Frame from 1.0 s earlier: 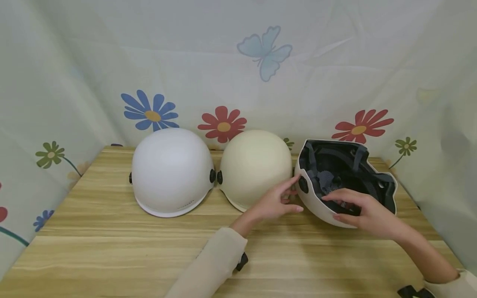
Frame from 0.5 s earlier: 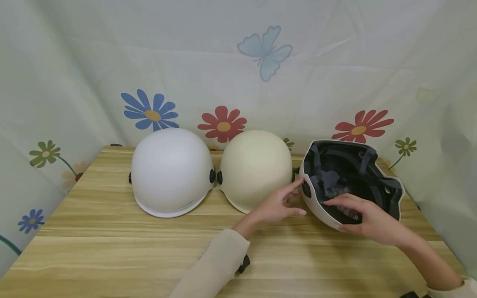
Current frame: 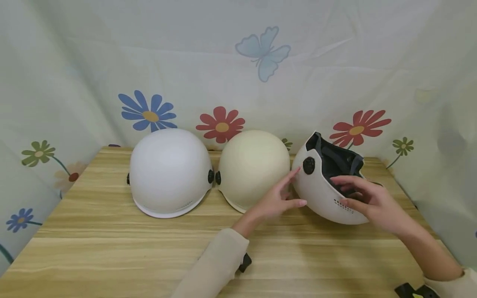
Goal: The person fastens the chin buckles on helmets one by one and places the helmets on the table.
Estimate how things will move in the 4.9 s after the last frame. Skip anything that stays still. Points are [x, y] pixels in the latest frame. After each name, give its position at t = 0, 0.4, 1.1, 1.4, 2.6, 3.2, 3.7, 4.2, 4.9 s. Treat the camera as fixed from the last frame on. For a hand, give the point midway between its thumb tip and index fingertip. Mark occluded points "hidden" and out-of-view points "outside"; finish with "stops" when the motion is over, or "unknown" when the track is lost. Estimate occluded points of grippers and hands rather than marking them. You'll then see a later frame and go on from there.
white helmet: [332, 180] [334, 178] [355, 175] [358, 177] [347, 172] [349, 176] [341, 179] [340, 183] [335, 183]
left hand: [296, 182] [296, 183] [302, 188] [310, 191] [304, 183] [306, 187] [304, 190] [306, 191] unknown
right hand: [329, 189] [348, 171] [380, 167] [383, 170] [381, 168] [383, 179] [373, 190] [367, 199] [362, 198]

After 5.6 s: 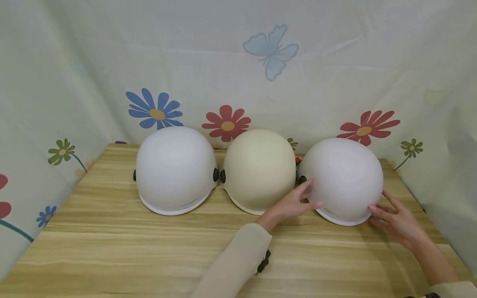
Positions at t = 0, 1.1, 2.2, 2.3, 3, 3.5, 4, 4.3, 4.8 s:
left hand: [311, 189] [290, 192] [231, 181] stops
right hand: [368, 195] [372, 194] [321, 183] [312, 184] [290, 190] [289, 189] [289, 189] [292, 184] [294, 175]

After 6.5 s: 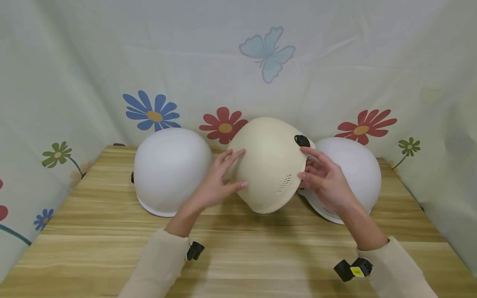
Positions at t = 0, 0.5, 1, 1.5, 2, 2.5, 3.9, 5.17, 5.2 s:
cream helmet: [268, 164] [271, 164] [267, 166] [263, 166] [262, 166] [263, 170] [260, 166] [264, 176] [264, 176]
left hand: [241, 166] [243, 167] [240, 167] [239, 168] [242, 166] [244, 168] [218, 164] [221, 172] [221, 172]
right hand: [292, 160] [290, 158] [285, 162] [278, 162] [278, 159] [275, 169] [296, 189] [300, 175] [300, 175]

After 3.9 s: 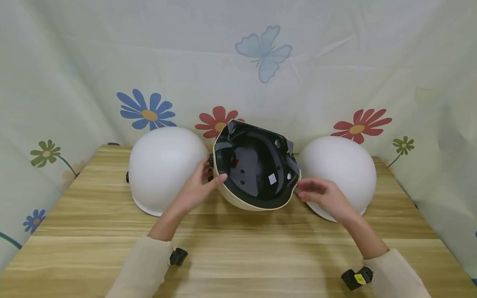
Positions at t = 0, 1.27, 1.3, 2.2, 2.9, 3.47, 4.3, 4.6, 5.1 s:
cream helmet: [256, 166] [261, 176] [260, 176] [259, 178] [257, 179] stops
left hand: [214, 164] [217, 172] [217, 172] [215, 173] [213, 174] stops
right hand: [292, 188] [296, 174] [296, 174] [306, 168] [299, 179] [301, 187] [302, 198] [306, 197] [309, 163]

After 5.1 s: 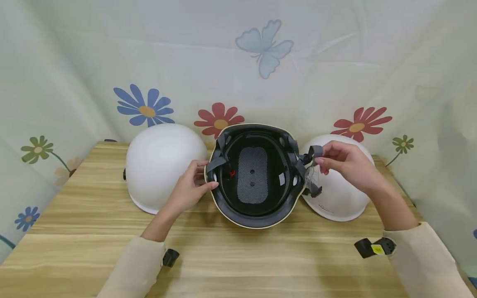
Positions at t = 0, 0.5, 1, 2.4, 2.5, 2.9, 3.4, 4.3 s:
right hand: [311, 161] [289, 166] [290, 171] [292, 177] [295, 184] [293, 200] [278, 200] [280, 206]

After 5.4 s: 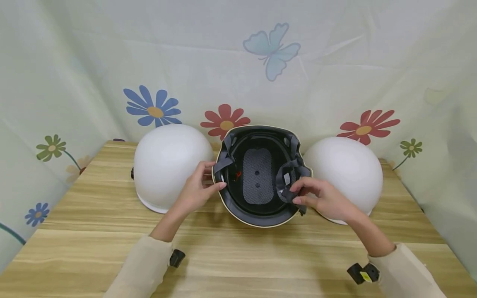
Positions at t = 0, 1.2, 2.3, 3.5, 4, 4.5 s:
left hand: [217, 173] [218, 173] [219, 172] [221, 163] [238, 153] [232, 162]

